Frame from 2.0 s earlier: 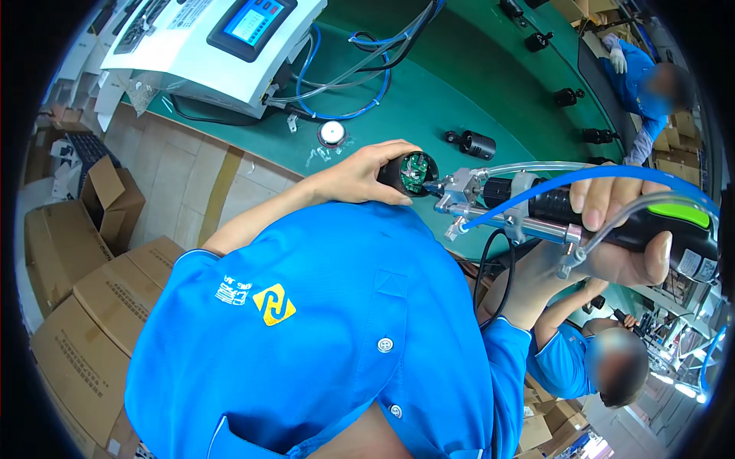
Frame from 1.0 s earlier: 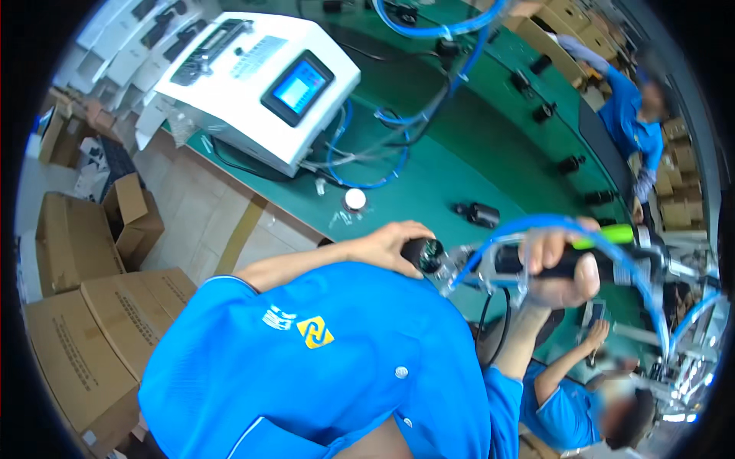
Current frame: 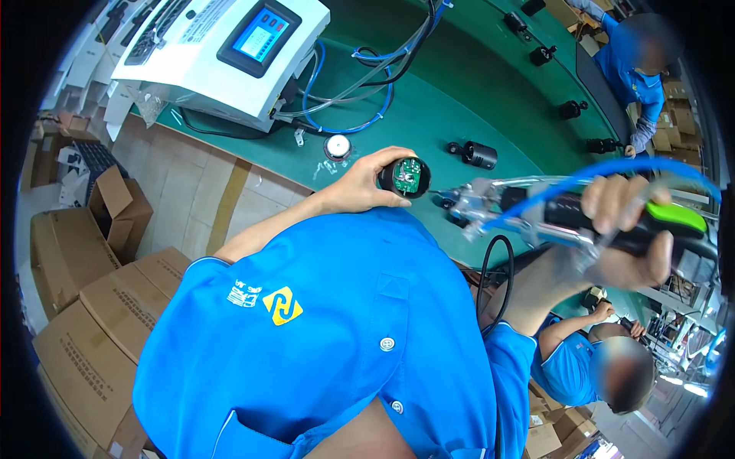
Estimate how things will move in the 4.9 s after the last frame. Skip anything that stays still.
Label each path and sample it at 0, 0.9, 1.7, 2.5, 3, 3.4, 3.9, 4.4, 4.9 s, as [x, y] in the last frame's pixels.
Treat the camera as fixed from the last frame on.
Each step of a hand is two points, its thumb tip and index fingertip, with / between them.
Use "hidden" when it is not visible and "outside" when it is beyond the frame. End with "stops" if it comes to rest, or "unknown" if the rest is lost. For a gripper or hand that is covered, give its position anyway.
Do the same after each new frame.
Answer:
black and green electric screwdriver: [591, 218] [581, 229] [618, 243] [636, 266] [634, 262] [633, 259] [630, 256] [609, 245] [598, 225]
black cylindrical lamp housing: [405, 177] [403, 178] [436, 140] [516, 53] [529, 62] stops
black cylindrical lamp housing: hidden hidden [528, 28] [528, 28] [528, 28] [523, 26] [454, 4] [469, 128] [429, 185]
black cylindrical lamp housing: hidden hidden outside outside outside outside [448, 12] [454, 108] [413, 151]
left hand: [406, 204]/[417, 158] [402, 207]/[419, 159] [437, 162]/[437, 135] [510, 61]/[508, 59] [515, 30]/[534, 25] [507, 28]/[523, 19] [462, 16]/[446, 3] [453, 142]/[443, 113] [409, 201]/[416, 172]
right hand: [668, 249]/[664, 175] [638, 248]/[629, 191] [612, 226]/[614, 221] [642, 257]/[643, 259] [642, 252]/[644, 240] [646, 244]/[648, 236] [643, 262]/[646, 253] [613, 236]/[609, 220] [606, 214]/[602, 199]

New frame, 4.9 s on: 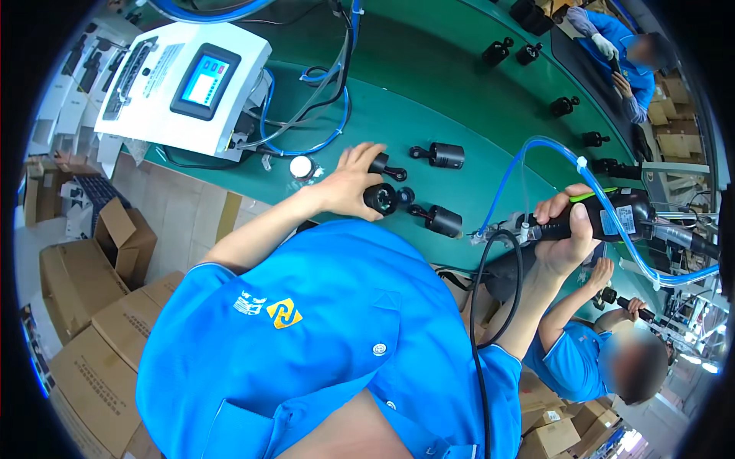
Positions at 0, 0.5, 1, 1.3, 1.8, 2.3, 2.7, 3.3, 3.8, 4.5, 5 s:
black and green electric screwdriver: [568, 223] [558, 218] [546, 215] [555, 209] [538, 177] [542, 182] [576, 234] [597, 267] [571, 237] [553, 204] [543, 209]
black cylindrical lamp housing: [380, 199] [357, 231] [334, 220] [342, 201] [343, 201] [323, 185] [401, 172] [506, 185] [490, 196] stops
black cylindrical lamp housing: [376, 163] [370, 160] [370, 160] [370, 160] [370, 160] [370, 160] [370, 160] [370, 160] [369, 169] [339, 195] [324, 213]
left hand: [375, 213]/[380, 183] [362, 210]/[352, 203] [325, 237]/[362, 204] [356, 227]/[365, 175] [361, 224]/[373, 180] [350, 211]/[356, 163] [403, 197]/[402, 157] [503, 204]/[509, 189] [370, 185]/[386, 158] [337, 154]/[357, 175] [315, 209]/[345, 208]
right hand: [576, 209]/[573, 191] [576, 206]/[569, 180] [574, 201]/[561, 172] [609, 203]/[586, 158] [648, 192]/[609, 109] [562, 171]/[549, 140] [580, 219]/[577, 199] [590, 255]/[592, 238] [580, 222]/[577, 195] [596, 194]/[575, 155] [588, 199]/[568, 160]

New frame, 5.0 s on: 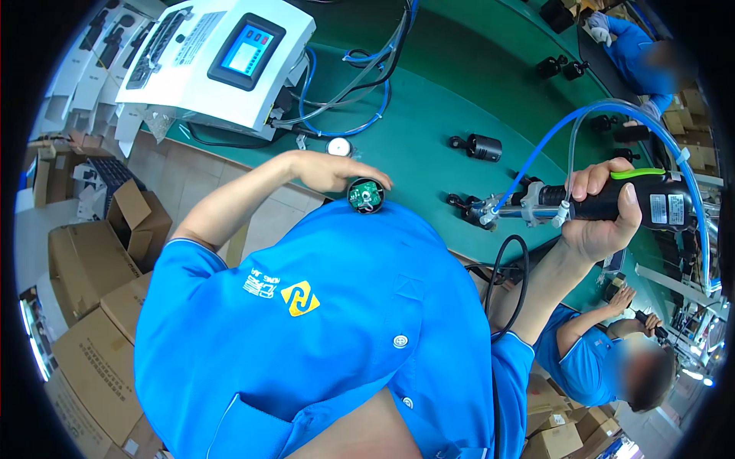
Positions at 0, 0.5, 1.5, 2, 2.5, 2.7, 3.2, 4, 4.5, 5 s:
black and green electric screwdriver: [591, 201] [593, 195] [608, 166] [599, 168] [596, 174] [583, 163] [578, 164] [600, 181] [587, 180] [570, 176]
black cylindrical lamp housing: [366, 195] [375, 196] [407, 178] [390, 168] [379, 167] [377, 167] [395, 152] [394, 159] [395, 187] [405, 191]
left hand: [354, 191]/[386, 192] [375, 223]/[392, 164] [409, 207]/[417, 166] [395, 194]/[394, 156] [386, 191]/[384, 155] [385, 191]/[384, 158] [400, 168]/[394, 139] [389, 184]/[407, 145] [402, 218]/[413, 173] [409, 219]/[421, 174]
right hand: [631, 194]/[613, 157] [632, 188]/[614, 151] [681, 172]/[654, 113] [642, 154]/[622, 119] [632, 166]/[618, 128] [627, 154]/[611, 123] [604, 148]/[599, 116] [651, 179]/[631, 139] [682, 213]/[657, 129] [659, 194]/[628, 123]

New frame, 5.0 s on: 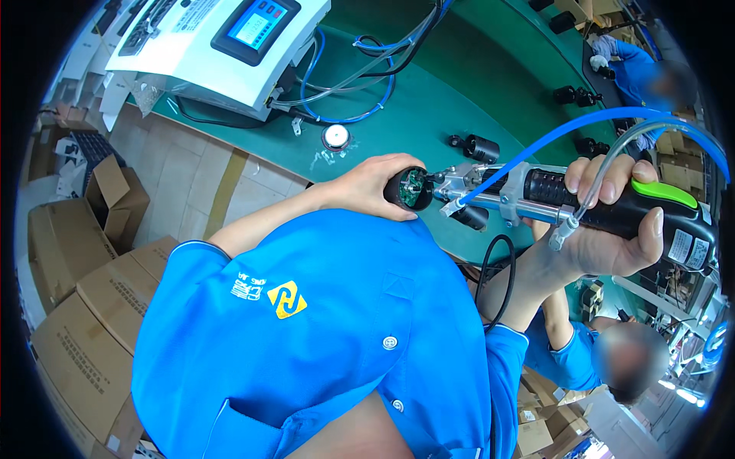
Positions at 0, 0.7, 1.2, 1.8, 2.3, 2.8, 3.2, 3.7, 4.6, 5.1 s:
black and green electric screwdriver: [586, 201] [575, 200] [609, 215] [584, 201] [618, 220] [585, 195] [573, 193] [610, 213] [567, 196] [565, 196]
black cylindrical lamp housing: [411, 189] [409, 196] [398, 175] [405, 184] [402, 180] [409, 190] [410, 192] [393, 174] [400, 182] [399, 179]
left hand: [409, 216]/[425, 172] [407, 221]/[424, 178] [399, 201]/[408, 159] [404, 211]/[417, 167] [404, 207]/[415, 166] [406, 217]/[424, 173] [406, 218]/[426, 173] [399, 202]/[406, 161] [399, 210]/[414, 169] unknown
right hand: [660, 229]/[646, 166] [645, 222]/[629, 167] [684, 273]/[689, 194] [656, 236]/[644, 169] [690, 282]/[693, 217] [663, 232]/[652, 163] [652, 218]/[634, 156] [691, 268]/[687, 200] [642, 221]/[625, 165] [642, 226]/[626, 164]

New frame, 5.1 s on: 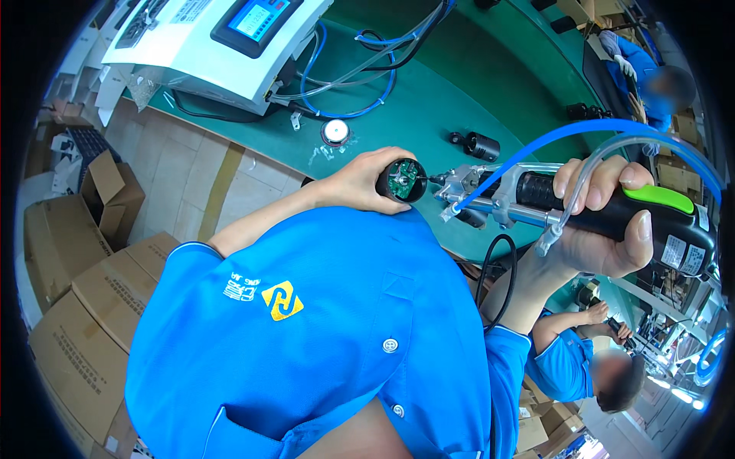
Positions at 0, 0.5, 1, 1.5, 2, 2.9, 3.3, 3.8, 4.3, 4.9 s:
black and green electric screwdriver: [574, 201] [572, 201] [602, 230] [579, 224] [571, 213] [635, 279] [637, 276] [618, 232] [626, 244] [634, 259]
black cylindrical lamp housing: [401, 176] [401, 174] [400, 171] [406, 178] [408, 182] [496, 77] [525, 54] [542, 65] stops
black cylindrical lamp housing: hidden hidden hidden hidden hidden outside outside outside outside [440, 16]
black cylindrical lamp housing: hidden hidden hidden hidden hidden outside outside outside outside [481, 33]
right hand: [648, 233]/[636, 172] [646, 232]/[632, 171] [673, 284]/[672, 221] [654, 267]/[640, 210] [616, 233]/[602, 181] [633, 263]/[636, 259] [641, 264]/[637, 265] [639, 207]/[635, 206] [635, 203]/[634, 203] [639, 263]/[642, 248]

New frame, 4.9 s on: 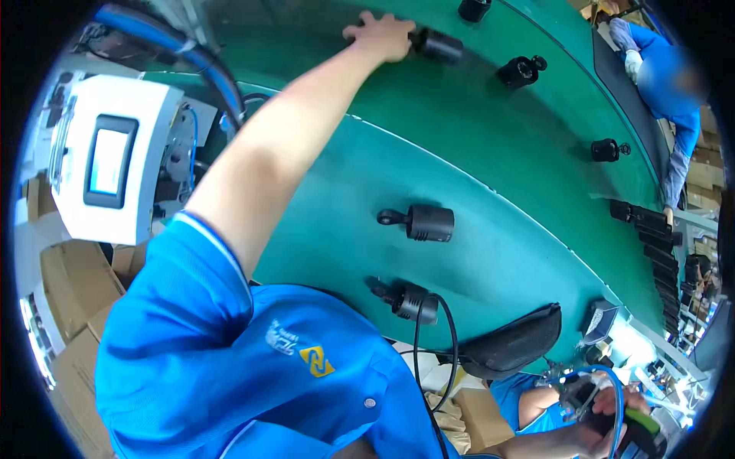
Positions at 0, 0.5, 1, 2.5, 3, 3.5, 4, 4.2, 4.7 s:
black and green electric screwdriver: [614, 415] hidden hidden [519, 427] outside outside outside stops
black cylindrical lamp housing: [377, 37] [327, 176] [322, 179] stops
black cylindrical lamp housing: [440, 47] [397, 216] [389, 217] stops
black cylindrical lamp housing: outside outside outside [220, 352] [201, 364] [259, 333] [218, 335] [210, 340] [249, 361]
left hand: [401, 43]/[404, 33] [367, 215]/[371, 187] [408, 8]/outside [271, 324]/[296, 255] [220, 326]/[243, 261] [274, 293]/[283, 256] [220, 328]/[261, 304] [228, 338]/[259, 306] [259, 341]/[290, 323]
right hand: [616, 427]/[636, 396] [621, 412]/[630, 392] [632, 386]/[642, 365] [556, 446]/[564, 402] outside outside unknown

